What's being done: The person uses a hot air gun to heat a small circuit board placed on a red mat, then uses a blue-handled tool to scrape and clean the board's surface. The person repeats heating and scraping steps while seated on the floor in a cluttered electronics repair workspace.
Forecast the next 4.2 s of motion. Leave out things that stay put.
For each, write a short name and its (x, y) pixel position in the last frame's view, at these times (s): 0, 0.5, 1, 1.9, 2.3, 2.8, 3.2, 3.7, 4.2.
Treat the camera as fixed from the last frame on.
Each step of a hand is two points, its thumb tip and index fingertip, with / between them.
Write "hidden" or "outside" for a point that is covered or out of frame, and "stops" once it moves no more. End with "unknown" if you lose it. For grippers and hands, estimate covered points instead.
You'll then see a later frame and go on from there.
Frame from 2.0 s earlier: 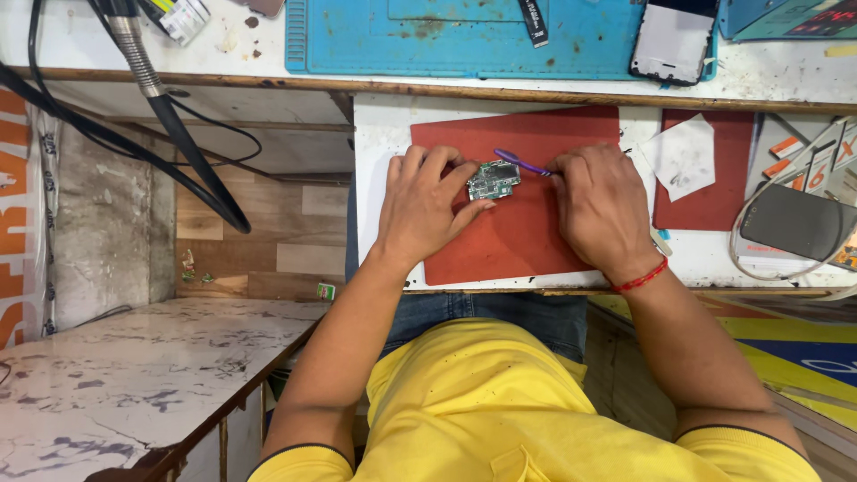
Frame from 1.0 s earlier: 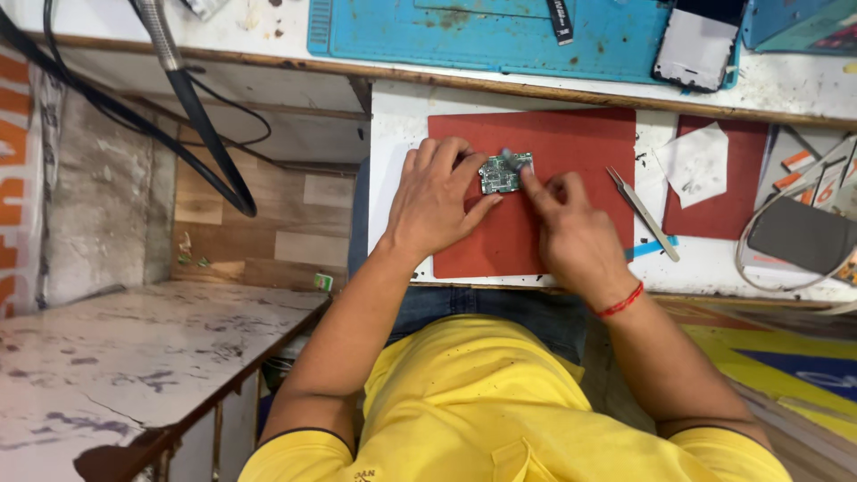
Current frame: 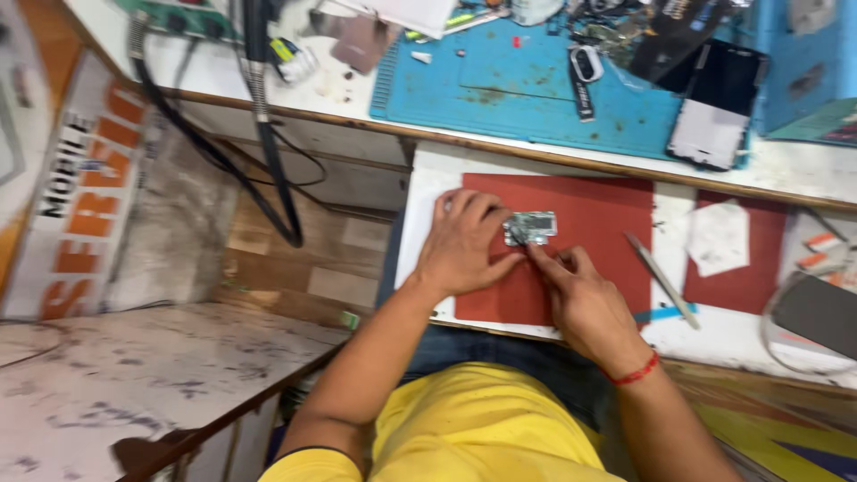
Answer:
purple toothbrush: (528, 241) (525, 244) (528, 241) (541, 218) (534, 226) (547, 231) (525, 244) (519, 234) (537, 227)
right hand: (554, 285)/(534, 249) (551, 280)/(530, 241) (563, 283)/(534, 241) (570, 266)/(547, 226) (568, 274)/(539, 233) (575, 273)/(548, 235) (561, 280)/(532, 245) (562, 273)/(529, 236) (568, 261)/(538, 226)

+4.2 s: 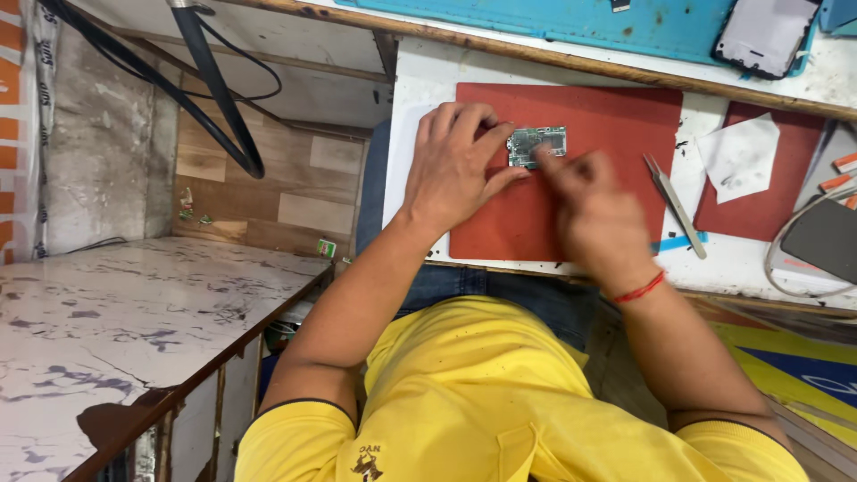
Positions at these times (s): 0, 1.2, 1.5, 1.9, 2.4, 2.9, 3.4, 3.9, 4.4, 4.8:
small green circuit board: (537, 146) (523, 143) (526, 146) (526, 152) (530, 149) (530, 149) (523, 150) (528, 153) (530, 157) (535, 164)
purple toothbrush: (537, 151) (551, 137) (534, 167) (543, 145) (517, 164) (540, 157) (546, 129) (558, 141) (551, 136) (542, 150)
left hand: (519, 177)/(507, 126) (511, 172)/(501, 126) (513, 177)/(503, 127) (515, 185)/(502, 139) (509, 180)/(500, 142) (512, 179)/(499, 144) (511, 182)/(499, 145) (509, 185)/(500, 149) (510, 187)/(503, 147) (518, 196)/(507, 152)
right hand: (569, 192)/(539, 150) (577, 185)/(555, 142) (564, 212)/(542, 167) (569, 205)/(552, 154) (552, 215)/(526, 164) (559, 206)/(545, 153) (574, 200)/(559, 147) (585, 198)/(567, 152) (583, 186)/(557, 144) (579, 208)/(540, 167)

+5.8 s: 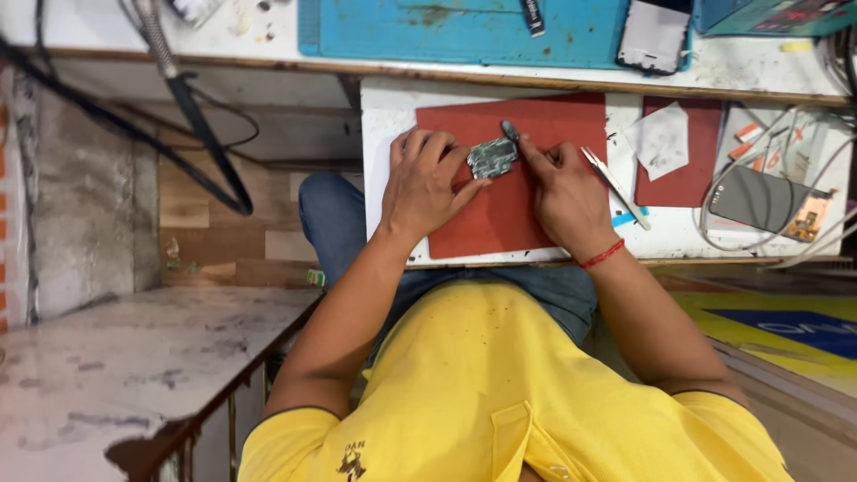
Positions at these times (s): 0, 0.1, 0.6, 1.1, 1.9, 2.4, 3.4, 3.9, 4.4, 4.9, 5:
small green circuit board: (491, 158) (494, 157) (481, 157) (481, 164) (490, 155) (487, 152) (499, 149) (489, 153) (481, 138) (474, 144) (474, 144)
purple toothbrush: (516, 137) (489, 172) (489, 175) (471, 180) (506, 143) (504, 133) (490, 162) (494, 142) (471, 167) (468, 159) (472, 154)
left hand: (487, 184)/(470, 151) (482, 187)/(466, 152) (473, 192)/(461, 150) (472, 198)/(457, 162) (481, 185)/(465, 150) (482, 181)/(466, 145) (485, 184)/(469, 133) (482, 182)/(467, 146) (464, 185)/(445, 152) (366, 345)/(350, 356) (354, 368)/(339, 383)
right hand: (545, 181)/(522, 142) (530, 208)/(493, 174) (531, 204)/(495, 162) (519, 213)/(481, 175) (543, 192)/(513, 152) (541, 177)/(511, 139) (529, 213)/(496, 162) (533, 184)/(503, 146) (511, 183)/(479, 159) (502, 183)/(470, 158) (511, 185)/(477, 158)

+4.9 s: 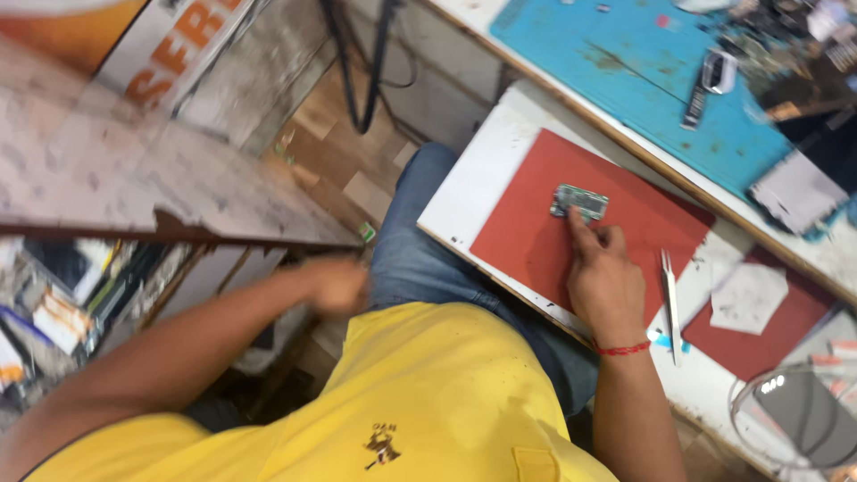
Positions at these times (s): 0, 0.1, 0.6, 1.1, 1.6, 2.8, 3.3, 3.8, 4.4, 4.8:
small green circuit board: (578, 204) (578, 204) (578, 204) (578, 204) (578, 204) (605, 214) (603, 215) (598, 217) (605, 219) (603, 227)
purple toothbrush: (569, 209) (575, 207) (577, 204) (577, 207) (591, 206) (597, 214) (610, 215) (626, 212) (608, 216) (596, 230)
folded banknotes: hidden hidden hidden hidden (722, 400) outside stops
left hand: (379, 294)/(360, 294) (355, 306)/(335, 308) (304, 314)/(285, 322) (307, 311)/(286, 310) (783, 402)/(816, 386) (587, 224)/(599, 187) (586, 226)/(593, 187) stops
right hand: (583, 247)/(572, 210) (588, 253)/(577, 213) (594, 256)/(580, 210) (595, 258)/(583, 212) (577, 260)/(596, 205) (615, 269)/(615, 215) (622, 263)/(618, 215) (626, 266)/(621, 218) (626, 266)/(618, 216) (615, 277)/(613, 229)

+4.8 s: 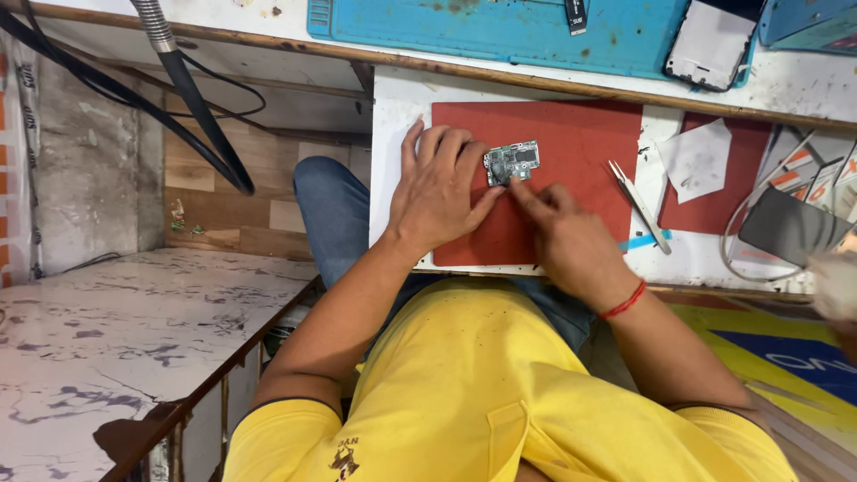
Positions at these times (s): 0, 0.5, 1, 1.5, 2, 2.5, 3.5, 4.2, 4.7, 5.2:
small green circuit board: (512, 163) (511, 159) (515, 153) (509, 154) (508, 152) (506, 160) (485, 166) (481, 168) stops
purple toothbrush: (508, 178) (500, 171) (512, 162) (527, 146) (539, 135) (536, 144) (516, 148) (508, 149) (513, 145) (504, 143)
left hand: (495, 190)/(477, 145) (496, 190)/(480, 146) (500, 189)/(482, 146) (495, 186)/(482, 143) (498, 185)/(482, 143) (498, 192)/(479, 149) (473, 199)/(459, 153) (479, 202)/(464, 155) (476, 196)/(464, 154) (476, 189)/(462, 148)
right hand: (549, 212)/(521, 169) (545, 212)/(515, 165) (548, 205)/(519, 157) (550, 202)/(523, 160) (565, 197)/(538, 155) (556, 206)/(533, 165) (543, 202)/(523, 157) (530, 210)/(504, 159) (529, 210)/(508, 158) (530, 200)/(506, 152)

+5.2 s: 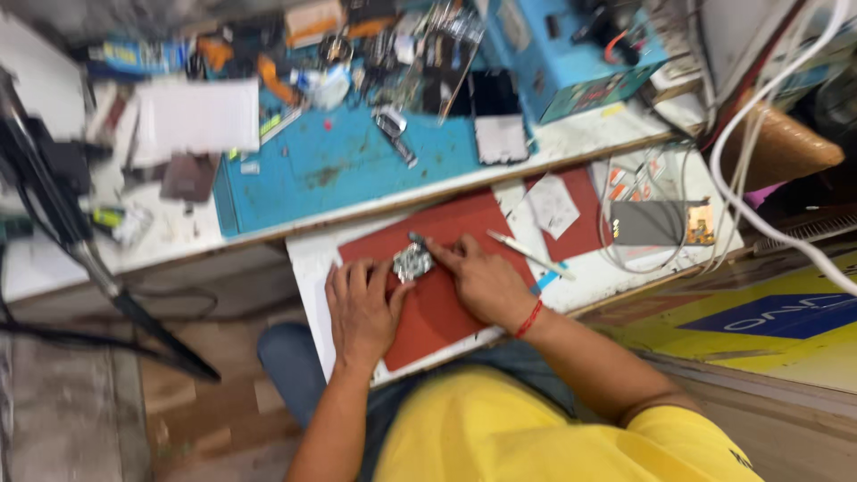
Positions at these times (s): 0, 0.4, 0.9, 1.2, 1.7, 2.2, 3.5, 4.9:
purple toothbrush: (422, 241) (418, 264) (420, 247) (423, 226) (427, 240) (425, 255) (421, 231) (421, 247)

